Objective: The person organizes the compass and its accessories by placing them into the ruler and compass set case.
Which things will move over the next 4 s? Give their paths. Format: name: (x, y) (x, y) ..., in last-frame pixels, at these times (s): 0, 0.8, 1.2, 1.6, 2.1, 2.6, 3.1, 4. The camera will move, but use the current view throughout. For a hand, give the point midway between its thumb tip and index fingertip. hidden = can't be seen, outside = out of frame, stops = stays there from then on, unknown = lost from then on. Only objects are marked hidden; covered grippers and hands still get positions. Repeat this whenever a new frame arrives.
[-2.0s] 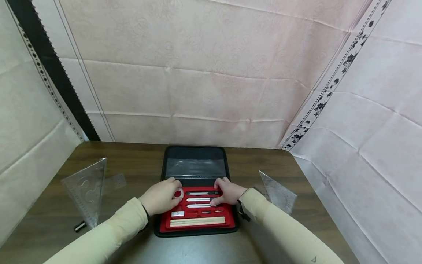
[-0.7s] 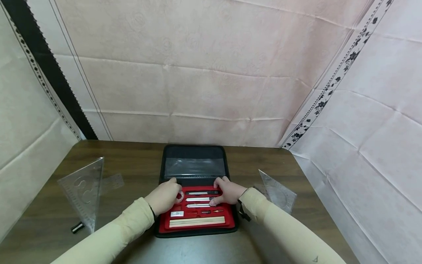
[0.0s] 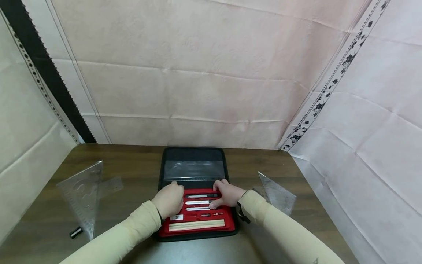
left hand: (180, 199) (178, 204) (179, 202) (179, 202) (175, 196) (174, 195) (168, 196) (127, 190)

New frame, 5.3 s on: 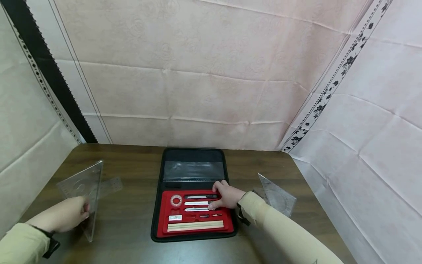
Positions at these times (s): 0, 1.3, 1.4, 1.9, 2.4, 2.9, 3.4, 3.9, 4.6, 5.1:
left hand: (88, 214) (179, 208) (179, 210) (178, 212) (177, 212) (175, 211) (176, 210) stops
right hand: (210, 200) (210, 200) (210, 200) (210, 200) (210, 200) (210, 200) (210, 199) (211, 198) (246, 205) (240, 214)

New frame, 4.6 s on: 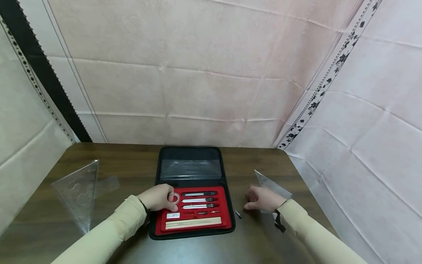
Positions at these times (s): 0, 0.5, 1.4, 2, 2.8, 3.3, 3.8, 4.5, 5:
small metal compass attachment: (238, 214) (237, 212) (193, 207) (185, 212) hidden hidden hidden (188, 216) (188, 216)
clear 45-degree set square: (274, 188) (274, 188) (274, 188) (274, 188) (274, 188) (274, 188) (274, 188) (274, 188) (275, 198)
left hand: (172, 206) (173, 205) (172, 206) (172, 206) (172, 205) (172, 205) (172, 205) (161, 186) (159, 183)
right hand: (244, 202) (237, 211) (193, 211) (185, 216) (189, 220) (189, 220) (188, 222) (249, 188) (281, 198)

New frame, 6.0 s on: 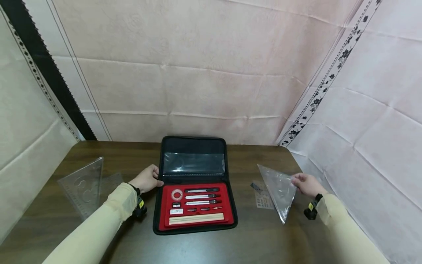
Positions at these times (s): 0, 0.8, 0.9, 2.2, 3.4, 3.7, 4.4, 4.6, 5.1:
clear 45-degree set square: (280, 189) (215, 124) (215, 124) (210, 135) (199, 157) (200, 154) (199, 158) (197, 160) (194, 166)
right hand: (289, 179) (231, 115) (230, 114) (218, 122) (203, 138) (204, 136) (204, 142) (201, 145) (198, 149)

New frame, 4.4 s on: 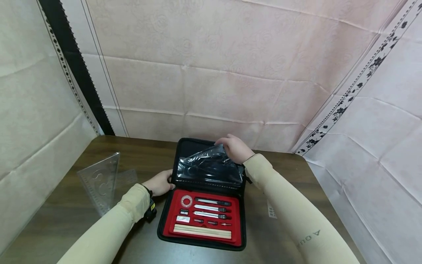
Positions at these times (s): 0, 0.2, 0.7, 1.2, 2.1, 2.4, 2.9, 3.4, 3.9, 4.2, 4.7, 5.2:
clear 45-degree set square: (214, 161) (211, 163) (209, 169) (208, 169) (209, 171) (209, 170) (210, 170) (206, 175) stops
left hand: (176, 182) (176, 182) (176, 182) (176, 182) (176, 183) (176, 182) (176, 183) (171, 187) (169, 189) (164, 187) (102, 179) (105, 185)
right hand: (218, 145) (215, 148) (212, 152) (214, 153) (218, 150) (218, 152) (230, 156) (235, 176) (235, 174) (240, 173) (238, 178) (235, 179)

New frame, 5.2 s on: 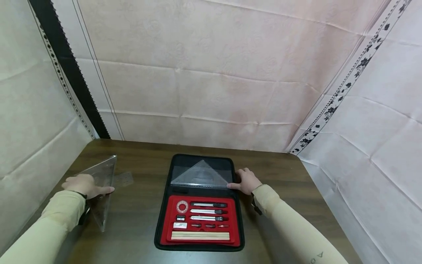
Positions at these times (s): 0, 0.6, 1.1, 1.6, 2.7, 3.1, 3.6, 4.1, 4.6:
long clear set square with curve cutouts: (96, 186) (105, 182) (113, 177) (162, 166) (208, 174) (209, 175) (205, 184) (198, 188) (192, 172)
left hand: (100, 188) (101, 188) (104, 182) (146, 165) (163, 178) (164, 176) (178, 186) (194, 178) (180, 168)

